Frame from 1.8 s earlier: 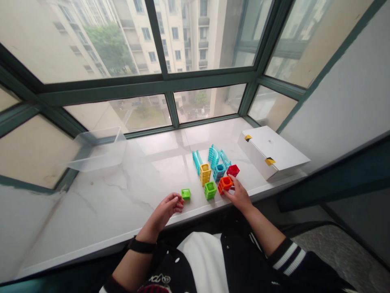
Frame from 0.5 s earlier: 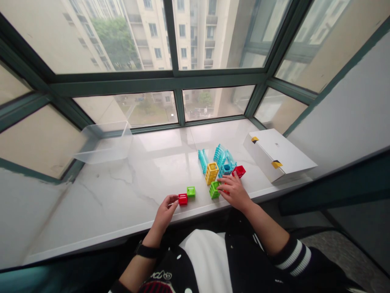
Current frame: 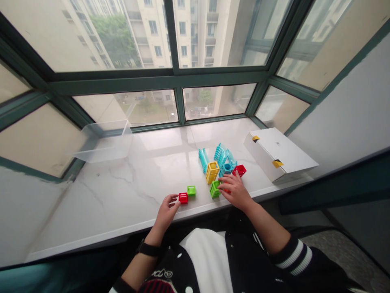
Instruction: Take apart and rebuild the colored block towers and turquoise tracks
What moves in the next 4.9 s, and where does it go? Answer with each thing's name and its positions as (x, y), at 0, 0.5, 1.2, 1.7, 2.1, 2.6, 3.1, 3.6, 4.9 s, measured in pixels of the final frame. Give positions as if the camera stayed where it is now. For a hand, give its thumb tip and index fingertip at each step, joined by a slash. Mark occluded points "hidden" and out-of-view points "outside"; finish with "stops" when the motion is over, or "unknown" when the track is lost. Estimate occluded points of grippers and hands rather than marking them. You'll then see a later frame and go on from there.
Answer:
green cube block: (191, 191) (191, 191) (193, 190) (204, 181) (204, 184) (204, 186) (204, 186) (200, 189) (219, 183)
red cube block: (183, 198) (183, 199) (184, 201) (175, 194) (176, 197) (177, 199) (186, 200) (189, 199) (204, 191)
left hand: (181, 201)/(178, 197) (181, 204)/(184, 193) (180, 207)/(182, 196) (175, 199)/(169, 187) (178, 200)/(172, 191) (176, 198)/(177, 192) (188, 196)/(188, 192) (200, 197)/(197, 190) (216, 194)/(210, 180)
right hand: (220, 189)/(218, 190) (221, 190)/(216, 187) (195, 198)/(190, 179) (205, 189)/(205, 175) (205, 193)/(206, 178) (205, 194)/(206, 179) (206, 194)/(204, 182) (203, 199)/(199, 188) (225, 186)/(218, 175)

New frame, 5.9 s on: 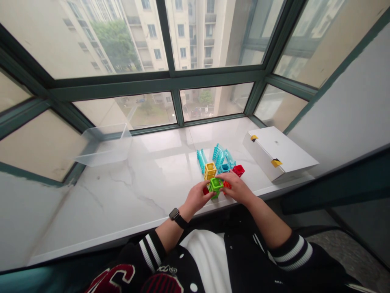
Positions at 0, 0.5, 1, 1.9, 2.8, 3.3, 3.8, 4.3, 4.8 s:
red cube block: (206, 190) (206, 190) (193, 197) (181, 191) (193, 191) (204, 183) (253, 165) (244, 165) (241, 167)
left hand: (215, 193)/(212, 181) (215, 193)/(212, 181) (194, 184)/(195, 183) (182, 196)/(177, 183) (190, 200)/(186, 190) (198, 193)/(196, 181) (188, 196)/(189, 189) stops
right hand: (221, 188)/(215, 178) (221, 188)/(215, 178) (221, 189)/(215, 178) (192, 196)/(188, 178) (193, 203)/(187, 177) (203, 193)/(199, 169) (248, 171)/(254, 156) (241, 169)/(246, 158) (237, 171)/(242, 161)

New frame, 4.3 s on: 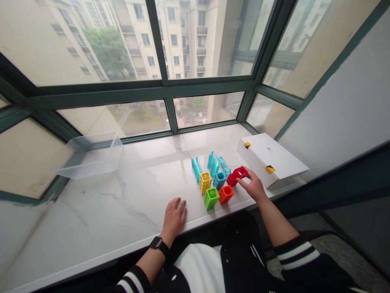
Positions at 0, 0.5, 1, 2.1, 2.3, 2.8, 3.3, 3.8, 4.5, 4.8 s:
left hand: (185, 209)/(186, 201) (185, 208)/(186, 201) (185, 209)/(186, 201) (184, 209)/(186, 201) (185, 209)/(186, 201) (184, 209)/(186, 201) (183, 209)/(185, 201) (176, 213)/(176, 203) stops
right hand: (237, 178)/(241, 166) (233, 179)/(237, 169) (232, 180)/(237, 170) (232, 181)/(235, 172) (232, 181)/(235, 172) (231, 183)/(237, 170) (243, 182)/(242, 168) (178, 221)/(169, 209) (183, 220)/(175, 210) (184, 219)/(176, 210)

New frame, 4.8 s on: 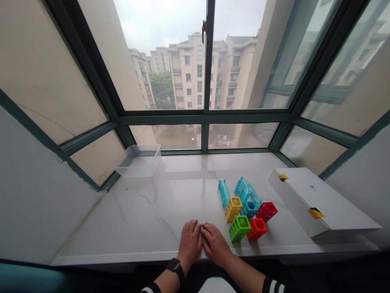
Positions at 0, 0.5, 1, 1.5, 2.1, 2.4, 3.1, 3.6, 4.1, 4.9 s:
green cube block: (242, 224) (242, 224) (242, 224) (242, 224) (242, 224) (240, 223) (209, 227) (211, 226) (213, 220) hidden
green cube block: (239, 230) (239, 230) (239, 230) (239, 230) (239, 230) (239, 230) (202, 228) (201, 221) (201, 213) (202, 207)
green cube block: (236, 234) (236, 234) (236, 234) (236, 234) (236, 234) (236, 234) (195, 229) (195, 223) (195, 217) (189, 226)
green cube block: (235, 238) (235, 238) (235, 238) (235, 238) (235, 238) (235, 238) (190, 231) hidden hidden hidden
left hand: (198, 234)/(202, 225) (199, 234)/(202, 224) (199, 234)/(203, 225) (198, 234)/(201, 224) (199, 234)/(203, 225) (200, 234)/(203, 225) (195, 235)/(196, 223) (197, 226)/(197, 216) (198, 218)/(195, 206) (189, 230)/(190, 220)
right hand: (206, 243)/(199, 230) (206, 241)/(199, 231) (206, 242)/(199, 230) (205, 245)/(195, 230) (247, 228)/(241, 217) (246, 228)/(236, 217) (210, 234)/(207, 220) (210, 230)/(206, 217) (207, 227)/(203, 214) (211, 228)/(208, 212)

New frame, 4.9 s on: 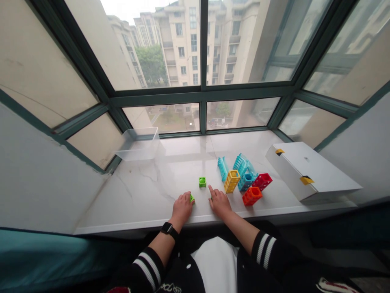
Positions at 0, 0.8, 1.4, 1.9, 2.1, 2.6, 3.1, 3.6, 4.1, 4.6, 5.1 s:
green cube block: (191, 199) (192, 194) (186, 189) stops
orange cube block: (255, 193) (255, 193) (255, 193) (255, 193) (254, 193) (235, 202) (217, 201) (226, 204) (212, 191) stops
orange cube block: (251, 197) (251, 197) (251, 197) (251, 197) (249, 197) (224, 204) (196, 193) (204, 192) stops
orange cube block: (247, 200) (247, 200) (247, 200) (247, 200) (246, 201) (214, 207) hidden hidden hidden hidden hidden
left hand: (192, 201)/(191, 193) (192, 199)/(194, 189) (190, 199)/(186, 185) (195, 205)/(194, 193) (198, 204)/(195, 194) (222, 216)/(218, 196) (197, 196)/(193, 188) (203, 196)/(200, 191) (173, 194)/(171, 197) (179, 193)/(177, 196) (178, 194)/(175, 191)
right hand: (211, 199)/(208, 186) (206, 207)/(199, 198) (211, 201)/(208, 189) (246, 190)/(243, 180) (254, 195)/(249, 185) (236, 209)/(233, 198) (217, 205)/(219, 196) (224, 210)/(226, 200) (214, 195)/(209, 184) (212, 187)/(213, 183) (213, 190)/(210, 182)

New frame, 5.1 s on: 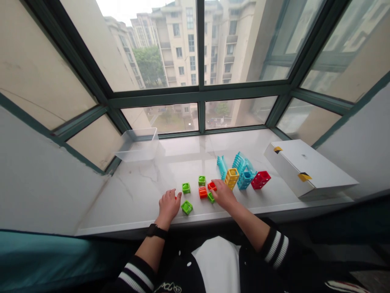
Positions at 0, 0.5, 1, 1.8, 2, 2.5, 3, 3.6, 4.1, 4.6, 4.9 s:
yellow block section: (233, 175) (232, 177) (239, 180) (219, 186) (218, 185) (225, 184) (219, 195) (213, 196) (197, 187) stops
yellow block section: (230, 184) (230, 186) (227, 183) (205, 186) (202, 185) (201, 185) (198, 186) (196, 187) (173, 184) (178, 188) (176, 185)
left hand: (178, 193)/(175, 190) (199, 196)/(201, 187) (205, 195)/(210, 190) (200, 196)/(196, 196) (199, 192)/(198, 181) (198, 189)/(198, 180) (196, 190)/(195, 182) (195, 190)/(194, 182) (176, 184)/(173, 179) (179, 189)/(177, 184) (177, 189)/(180, 181)
right hand: (212, 189)/(210, 181) (232, 180)/(228, 170) (241, 183)/(237, 173) (222, 189)/(222, 180) (222, 189)/(223, 180) (229, 189)/(231, 180) (223, 200)/(223, 191) (213, 195)/(211, 185) (203, 191)/(195, 184) stops

